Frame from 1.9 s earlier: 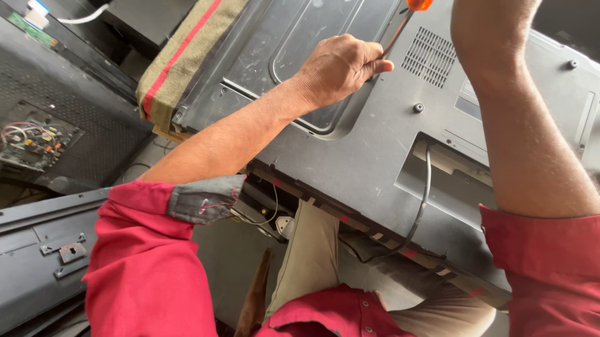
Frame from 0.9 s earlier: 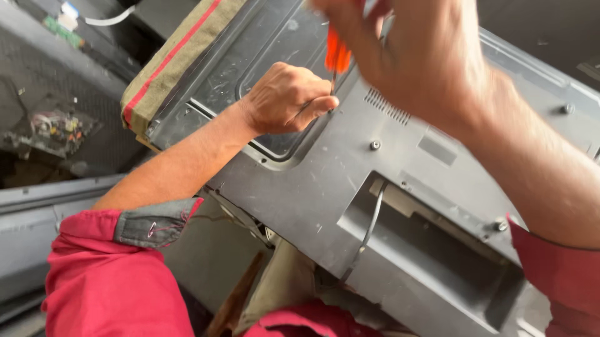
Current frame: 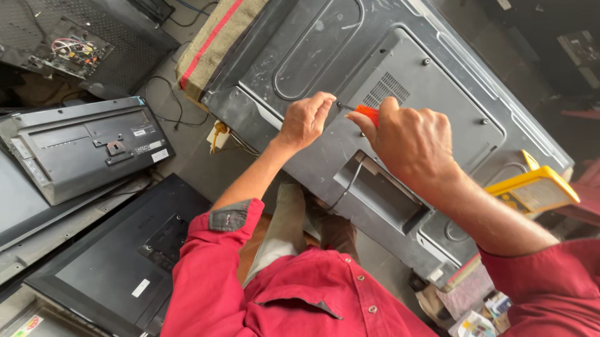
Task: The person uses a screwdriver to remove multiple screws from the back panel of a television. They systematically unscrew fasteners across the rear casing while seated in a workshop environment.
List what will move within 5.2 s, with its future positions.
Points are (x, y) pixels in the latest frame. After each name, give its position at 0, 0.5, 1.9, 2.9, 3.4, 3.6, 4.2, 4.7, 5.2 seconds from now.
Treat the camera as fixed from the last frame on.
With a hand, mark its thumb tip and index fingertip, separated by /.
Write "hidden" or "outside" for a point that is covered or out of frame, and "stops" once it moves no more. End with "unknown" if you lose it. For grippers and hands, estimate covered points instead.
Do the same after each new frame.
orange-handled screwdriver: (364, 112) (371, 109) (352, 109) (345, 106) (342, 105) (337, 102) (328, 97) (342, 103) (339, 102)
left hand: (329, 101)/(331, 97) (336, 128)/(328, 109) (349, 111)/(353, 101) (335, 118)/(341, 107) (335, 109)/(338, 104) (335, 103)/(332, 102) (330, 103)/(332, 95) (336, 102)/(332, 104) (337, 101)/(329, 103)
right hand: (354, 122)/(391, 128) (370, 117)/(396, 117) (354, 131)/(365, 108) (349, 129)/(340, 103) (329, 110)/(341, 86) (331, 101)/(338, 94) (327, 102)/(329, 94) (334, 103)/(335, 93) (337, 103)/(340, 98)

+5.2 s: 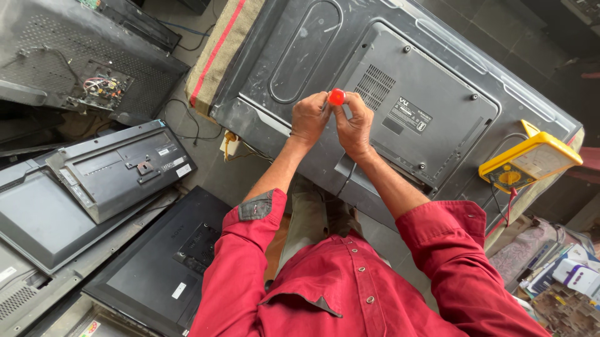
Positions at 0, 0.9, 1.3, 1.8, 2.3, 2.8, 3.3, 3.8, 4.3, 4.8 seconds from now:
orange-handled screwdriver: (336, 98) (355, 102) (372, 95) (417, 72) (397, 44) (378, 60) (388, 44) (374, 48) (361, 52) hidden
left hand: (334, 98)/(328, 101) (323, 103)/(321, 93) (324, 96)/(332, 96) (357, 72)/(364, 74) (345, 51)/(355, 51) (354, 54)/(363, 55) (370, 58)/(372, 50) (357, 62)/(357, 64) (360, 59)/(359, 58) (364, 49)/(357, 52)
right hand: (333, 100)/(335, 95) (345, 102)/(340, 95) (357, 97)/(354, 95) (395, 73)/(394, 66) (385, 45)/(384, 41) (371, 59)/(373, 55) (386, 43)/(401, 30) (353, 28)/(383, 44) (374, 56)/(384, 44) (382, 44)/(382, 33)

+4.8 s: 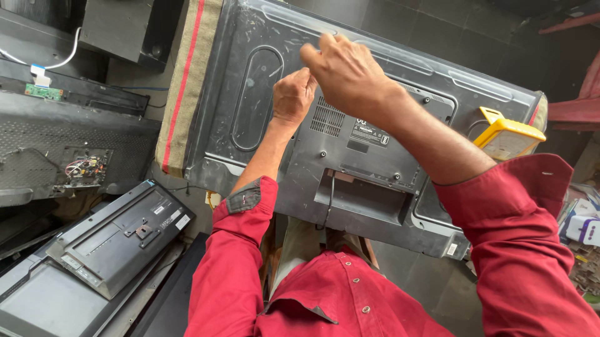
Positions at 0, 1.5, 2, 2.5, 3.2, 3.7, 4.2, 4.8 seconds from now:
orange-handled screwdriver: hidden (312, 64) (320, 61) (317, 64) (346, 60) (399, 73) (393, 58) (364, 78)
left hand: (316, 74)/(310, 78) (314, 75)/(316, 71) (317, 75)/(314, 70) (314, 81)/(311, 71) (297, 80)/(306, 78) (319, 80)/(325, 82) (323, 63)/(330, 80) (348, 77)/(353, 71)
right hand: (327, 72)/(324, 63) (303, 78)/(316, 56) (306, 69)/(308, 45) (307, 72)/(309, 67) (327, 70)/(322, 55) (368, 73)/(361, 66) (372, 62)/(368, 59) (354, 77)/(357, 72)

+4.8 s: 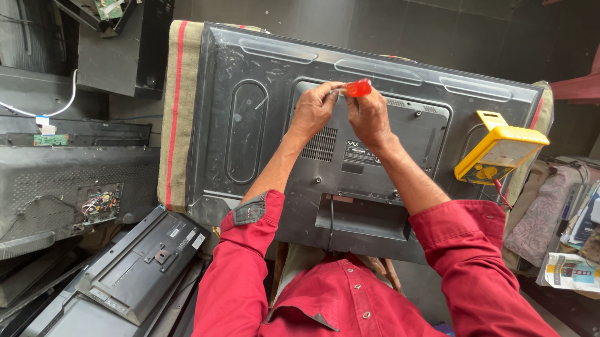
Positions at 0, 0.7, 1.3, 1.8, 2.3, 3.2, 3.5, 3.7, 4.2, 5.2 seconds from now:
orange-handled screwdriver: (354, 90) (372, 85) (366, 86) (374, 94) (365, 99) (354, 105) hidden hidden hidden hidden
left hand: (338, 91)/(343, 84) (327, 81)/(333, 76) (329, 87)/(335, 81) (331, 89)/(337, 83) (332, 89)/(338, 84) (342, 104)/(345, 93) (339, 100)/(336, 95) (339, 100)/(333, 95) (337, 91)/(329, 93) (333, 90)/(327, 90)
right hand: (344, 91)/(346, 86) (354, 86)/(357, 86) (349, 91)/(353, 90) (354, 95)/(356, 92) (352, 100)/(349, 94) (354, 97)/(357, 87) (332, 80)/(354, 88) (334, 94)/(342, 88) (344, 93)/(341, 78) (337, 91)/(337, 81)

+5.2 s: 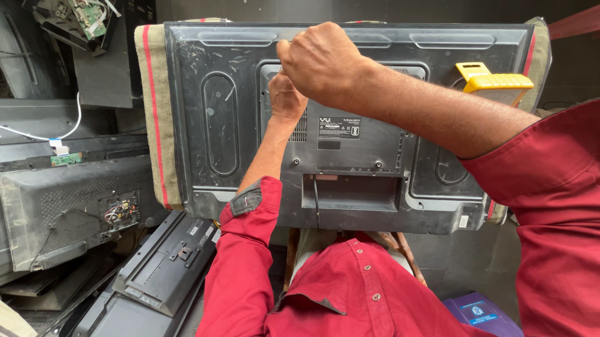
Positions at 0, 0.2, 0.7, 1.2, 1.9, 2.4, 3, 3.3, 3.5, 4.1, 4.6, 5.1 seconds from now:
orange-handled screwdriver: hidden (288, 55) (289, 55) (290, 55) (298, 53) (300, 60) (340, 51) (386, 58) (413, 66) (487, 64) (410, 51) (379, 83)
left hand: (311, 68)/(305, 69) (313, 68)/(307, 68) (312, 68)/(304, 75) (313, 69)/(306, 76) (310, 65)/(311, 62) (305, 68)/(306, 60) (294, 65)/(302, 60) (312, 71)/(324, 69) (331, 78)/(341, 77) (351, 79)/(357, 86) (351, 70)/(355, 77) (370, 81)/(374, 73)
right hand: (306, 69)/(305, 58) (303, 74)/(296, 60) (307, 76)/(305, 61) (305, 76)/(295, 64) (285, 60)/(290, 41) (297, 61)/(300, 59) (320, 57)/(313, 46) (355, 64)/(346, 52) (375, 70)/(366, 60) (440, 61)/(431, 60) (386, 57)/(386, 58) (371, 76)/(372, 74)

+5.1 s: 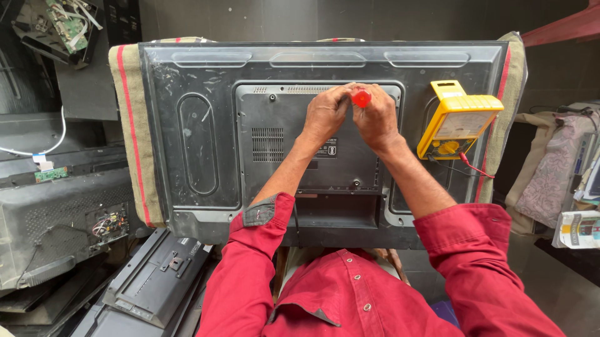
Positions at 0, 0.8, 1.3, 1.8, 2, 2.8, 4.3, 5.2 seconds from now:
orange-handled screwdriver: (360, 97) (362, 84) (365, 93) (364, 80) (362, 90) hidden hidden (388, 78)
left hand: (351, 95)/(355, 86) (353, 91)/(354, 89) (356, 93)/(357, 89) (357, 89)/(356, 86) (357, 93)/(364, 81) (351, 87)/(348, 87) (350, 81)/(349, 83) (342, 75)/(352, 81)
right hand: (351, 91)/(352, 89) (358, 87)/(364, 59) (360, 99)/(360, 81) (361, 86)/(382, 79) (369, 98)/(377, 89) (364, 93)/(364, 81) (360, 92)/(361, 73) (391, 77)/(406, 64)

